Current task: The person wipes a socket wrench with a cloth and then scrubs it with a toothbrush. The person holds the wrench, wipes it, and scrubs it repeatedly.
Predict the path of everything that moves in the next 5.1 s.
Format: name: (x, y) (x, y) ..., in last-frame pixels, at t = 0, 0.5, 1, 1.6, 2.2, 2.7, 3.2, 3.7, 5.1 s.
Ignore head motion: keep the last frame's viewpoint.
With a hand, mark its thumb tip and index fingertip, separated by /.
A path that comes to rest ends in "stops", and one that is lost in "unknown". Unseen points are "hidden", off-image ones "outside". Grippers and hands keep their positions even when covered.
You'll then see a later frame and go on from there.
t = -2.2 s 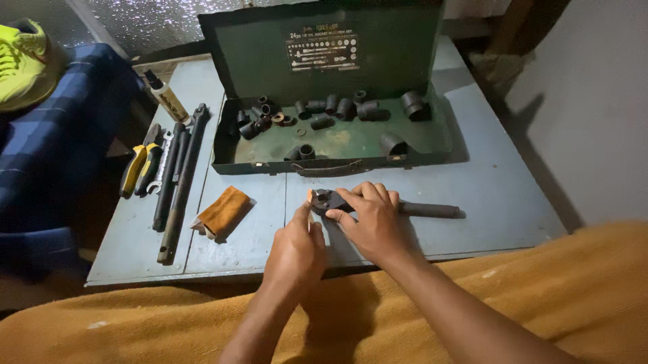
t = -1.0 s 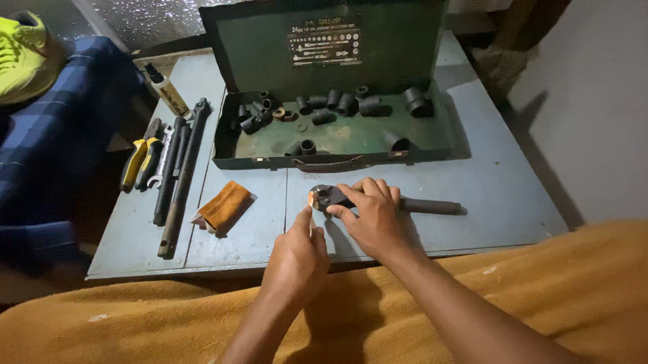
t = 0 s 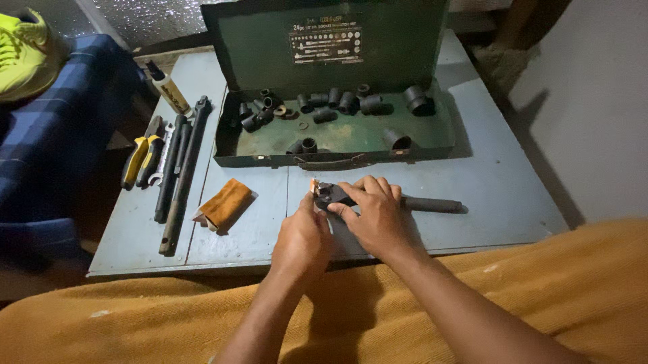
white and orange toothbrush: (314, 204) (313, 205) (313, 215) (315, 221) (310, 220) (314, 215) (315, 216) (314, 200) (316, 217)
left hand: (320, 213)/(313, 195) (321, 208)/(311, 194) (322, 222)/(313, 208) (321, 230)/(312, 214) (319, 233)/(309, 213) (325, 215)/(312, 196) (325, 218)/(313, 205) (321, 210)/(313, 193) (324, 228)/(312, 207)

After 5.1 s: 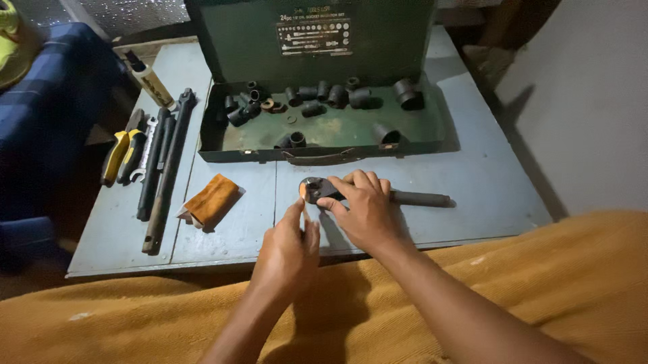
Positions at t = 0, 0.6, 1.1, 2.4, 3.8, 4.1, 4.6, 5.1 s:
white and orange toothbrush: (305, 213) (285, 191) (267, 187) (260, 209) (255, 191) (294, 208) (305, 198) (296, 204)
left hand: (313, 224)/(301, 203) (284, 205)/(285, 177) (275, 191)/(272, 174) (299, 172)/(312, 177) (255, 203)/(250, 198) (291, 218)/(294, 211) (305, 205)/(305, 196) (299, 212)/(297, 192)
right hand: (321, 204)/(329, 183) (325, 202)/(330, 180) (332, 197)/(338, 187) (330, 198)/(334, 186) (331, 199)/(339, 188) stops

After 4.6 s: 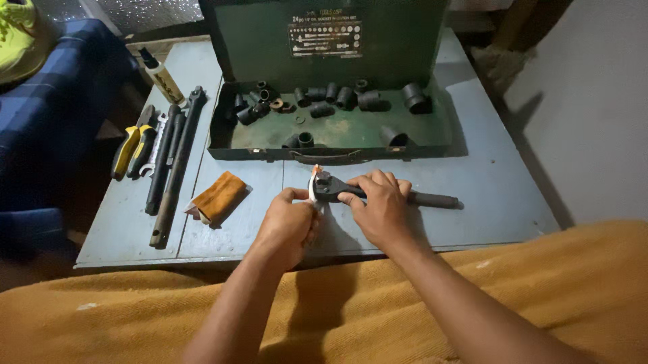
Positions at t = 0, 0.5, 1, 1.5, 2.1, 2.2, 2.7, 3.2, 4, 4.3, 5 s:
white and orange toothbrush: (313, 197) (304, 203) (310, 212) (317, 198) (313, 199) (315, 195) (310, 215) (313, 199) (311, 202) (306, 217) (308, 205)
left hand: (313, 204)/(313, 195) (307, 211)/(305, 192) (310, 222)/(307, 207) (318, 206)/(315, 189) (317, 204)/(313, 189) (320, 202)/(316, 187) (312, 225)/(311, 208) (318, 205)/(311, 191) (314, 208)/(310, 194) (308, 224)/(303, 210) (308, 213)/(303, 196)

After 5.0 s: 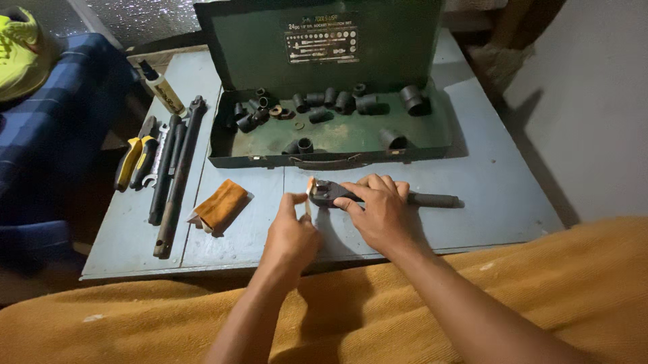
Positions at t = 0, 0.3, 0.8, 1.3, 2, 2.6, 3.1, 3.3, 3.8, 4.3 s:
white and orange toothbrush: (308, 210) (308, 206) (301, 213) (304, 219) (301, 218) (304, 216) (304, 225) (305, 215) (299, 226) (301, 210)
left hand: (307, 217)/(303, 201) (308, 213)/(303, 197) (301, 220)/(298, 200) (302, 231)/(300, 208) (302, 225)/(299, 207) (305, 226)/(303, 208) (305, 236)/(300, 216) (309, 223)/(304, 207) (301, 234)/(296, 216) (302, 219)/(297, 201)

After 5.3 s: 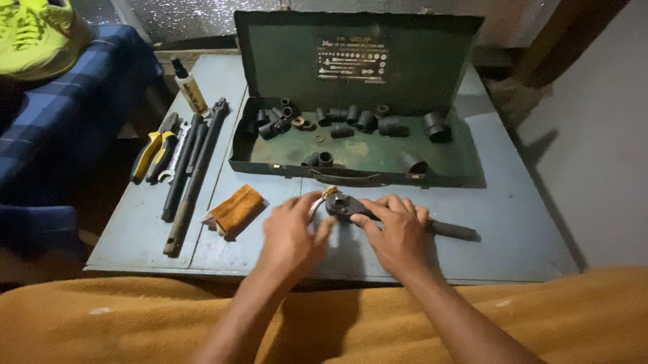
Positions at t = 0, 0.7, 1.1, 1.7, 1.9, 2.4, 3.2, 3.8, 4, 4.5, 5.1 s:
white and orange toothbrush: (311, 211) (286, 239) (295, 232) (307, 222) (308, 213) (296, 197) (328, 219) (328, 219) (332, 214) (329, 215) (330, 219)
left hand: (331, 218)/(318, 190) (341, 199)/(331, 198) (337, 196)/(335, 200) (329, 203)/(326, 191) (307, 219)/(297, 204) (299, 213)/(287, 211) (324, 227)/(327, 211) (329, 221)/(327, 211) (331, 216)/(330, 207) (328, 218)/(324, 204) (330, 221)/(328, 211)

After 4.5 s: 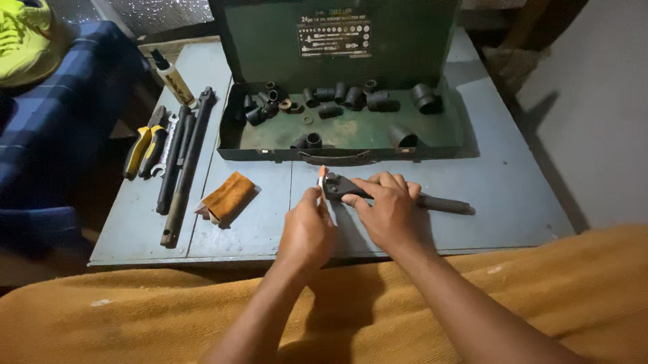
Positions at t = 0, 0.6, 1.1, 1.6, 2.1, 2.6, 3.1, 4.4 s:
white and orange toothbrush: (323, 198) (324, 202) (319, 211) (321, 211) (321, 207) (326, 204) (317, 210) (310, 217)
left hand: (322, 201)/(318, 188) (323, 204)/(322, 194) (320, 216)/(320, 207) (323, 215)/(322, 206) (321, 201)/(324, 191) (325, 202)/(328, 193) (318, 218)/(316, 205) (309, 227)/(308, 212)

